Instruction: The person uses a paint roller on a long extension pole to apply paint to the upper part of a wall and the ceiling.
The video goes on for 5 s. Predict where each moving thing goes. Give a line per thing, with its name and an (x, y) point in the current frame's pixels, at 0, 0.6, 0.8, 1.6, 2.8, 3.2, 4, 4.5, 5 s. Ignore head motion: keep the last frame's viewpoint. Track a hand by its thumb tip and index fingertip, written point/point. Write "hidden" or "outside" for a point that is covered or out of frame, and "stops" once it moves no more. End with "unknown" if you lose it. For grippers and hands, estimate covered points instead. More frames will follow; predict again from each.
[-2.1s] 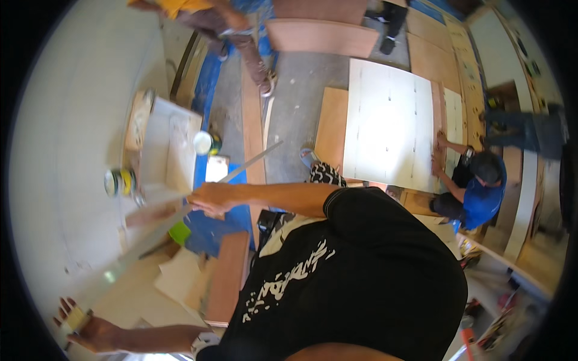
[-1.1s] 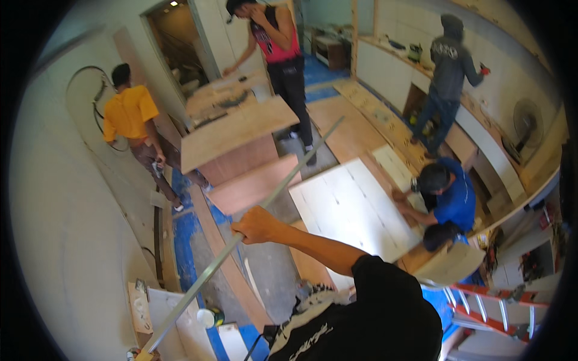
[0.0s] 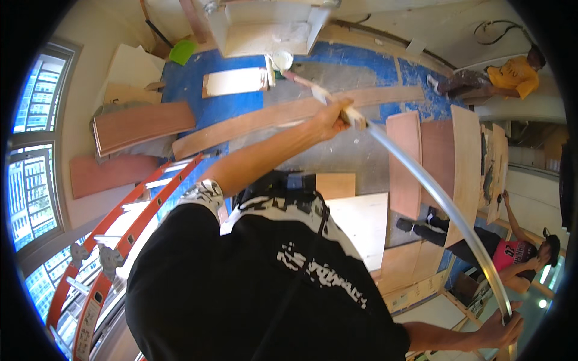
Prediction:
paint roller on a long metal extension pole: (429, 183) (434, 204) (412, 165) (387, 153) (402, 110) (375, 70) (312, 69) (306, 67) (308, 72)
left hand: (351, 100)/(349, 104) (353, 85)/(351, 92) (347, 78)/(346, 84) (341, 70)/(341, 78) (278, 91)/(281, 91) (220, 173)/(221, 177) (210, 152)/(212, 157) (222, 150)/(223, 156) (220, 163)/(221, 168)
right hand: (521, 301)/(512, 316) (479, 260)/(491, 257) (449, 174)/(456, 159) (351, 91)/(357, 87) (374, 91)/(371, 81) (354, 64)/(344, 48) (314, 70)/(307, 61) (307, 70)/(301, 61) (305, 73)/(303, 65)

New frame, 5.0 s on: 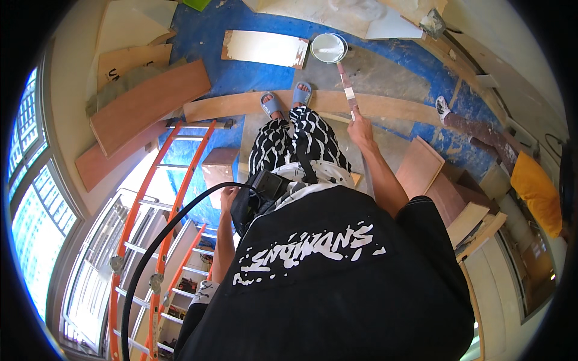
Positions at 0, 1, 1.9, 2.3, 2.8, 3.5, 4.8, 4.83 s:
paint roller on a long metal extension pole: (357, 119) (353, 104) (273, 119) (257, 98) (272, 159) (277, 237) (339, 192) (339, 186)
left hand: (237, 186)/(237, 185) (221, 166)/(220, 165) (161, 117)/(161, 120) (151, 130)/(152, 132) (191, 76)/(193, 77) (252, 88)/(258, 80) (321, 126)/(311, 119) (323, 125)/(314, 119)
right hand: (353, 122)/(356, 104) (350, 103)/(353, 93) (268, 119)/(281, 104) (249, 100)/(255, 94) (257, 159)/(264, 159) (277, 260)/(289, 255) (365, 283)/(371, 275) (368, 283)/(373, 274)

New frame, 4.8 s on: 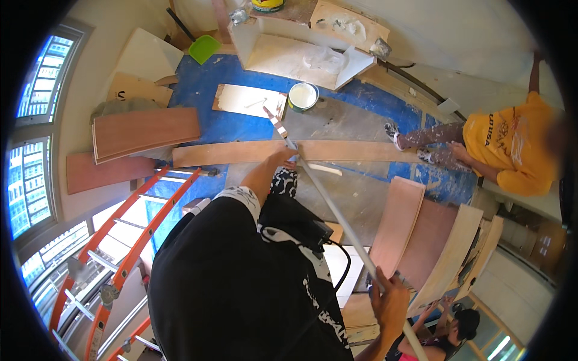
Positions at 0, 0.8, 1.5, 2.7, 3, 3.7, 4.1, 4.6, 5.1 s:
paint roller on a long metal extension pole: (322, 191) (361, 149) (383, 129) (370, 126) (375, 134) (377, 135) (372, 122) stops
left hand: (301, 151)/(293, 150) (328, 132)/(326, 136) (346, 117)/(342, 122) (344, 124)/(335, 126) (360, 131)/(358, 132) (367, 137)/(366, 139) (349, 119)/(344, 119) (365, 131)/(364, 134) (350, 124)/(345, 125)
right hand: (379, 283)/(383, 269) (434, 198)/(432, 187) (445, 156)/(440, 145) (440, 158)/(435, 148) (453, 173)/(450, 163) (462, 174)/(458, 165) (444, 154)/(439, 144) (451, 166)/(447, 156) (436, 153)/(431, 143)

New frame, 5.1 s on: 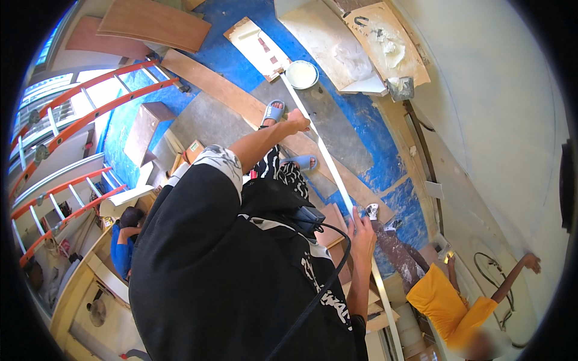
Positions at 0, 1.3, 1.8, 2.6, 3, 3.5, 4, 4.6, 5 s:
paint roller on a long metal extension pole: (322, 146) (323, 145) (321, 131) (321, 151) (321, 146) (322, 154) (320, 145) (324, 159) (326, 153)
left hand: (308, 128)/(304, 126) (320, 140)/(320, 139) (310, 114)/(309, 115) (322, 142)/(317, 143) (313, 120)/(305, 120) (321, 143)/(316, 143) (312, 119)/(304, 121) (326, 152)/(318, 153) (326, 145)/(319, 146)
right hand: (355, 222)/(358, 210) (366, 235)/(369, 222) (362, 207)/(365, 195) (362, 245)/(366, 233) (355, 221)/(359, 209) (362, 250)/(367, 238) (356, 226)/(361, 212) (368, 254)/(373, 249) (372, 253)/(376, 246)

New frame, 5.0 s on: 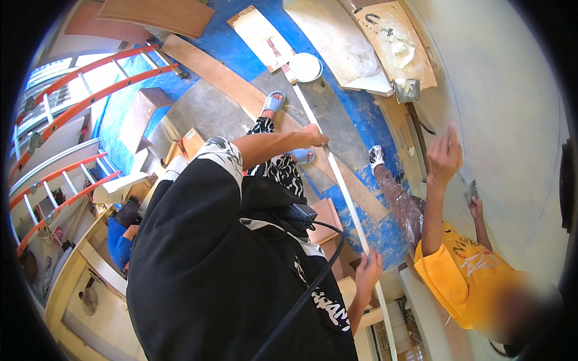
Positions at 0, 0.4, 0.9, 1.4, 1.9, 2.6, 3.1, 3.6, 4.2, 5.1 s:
paint roller on a long metal extension pole: (326, 150) (329, 157) (328, 144) (329, 121) (327, 142) (323, 132) (322, 147) (309, 129) (315, 142) outside
left hand: (327, 141)/(318, 141) (335, 163)/(327, 165) (325, 131)/(317, 132) (319, 96)/(311, 97) (324, 131)/(318, 132) (314, 109)/(306, 111) (322, 133)/(315, 134) (305, 106)/(298, 106) (313, 122)/(307, 120) unknown
right hand: (365, 254)/(370, 248) (374, 275)/(381, 268) (370, 244)/(376, 237) (370, 211)/(376, 204) (366, 237)/(372, 231) (358, 216)/(364, 210) (359, 257)/(364, 251) (345, 234)/(352, 227) (355, 258)/(362, 253) (350, 179)/(358, 166)

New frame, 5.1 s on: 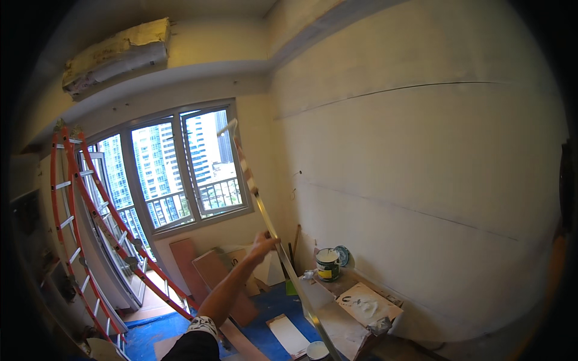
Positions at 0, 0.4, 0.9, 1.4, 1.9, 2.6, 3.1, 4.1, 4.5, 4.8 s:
paint roller on a long metal extension pole: (282, 255) (292, 204) (253, 170) (245, 166) (248, 152) (232, 165) (215, 146) (219, 157) (215, 146) (216, 150)
left hand: (281, 239)/(280, 236) (281, 204)/(281, 198) (246, 276)/(253, 276) (234, 253)/(238, 258) (240, 228)/(240, 234) (217, 243)/(218, 248) (207, 202)/(210, 208) (206, 218)/(209, 223) (208, 192)/(212, 198) (205, 202)/(208, 208)
right hand: outside (316, 342)/(320, 339) (250, 234)/(256, 232) (234, 207)/(239, 206) (242, 181)/(246, 171) (222, 200)/(226, 191) (219, 162)/(223, 152) (219, 181)/(223, 171) (221, 156)/(225, 147) (219, 168)/(223, 158)

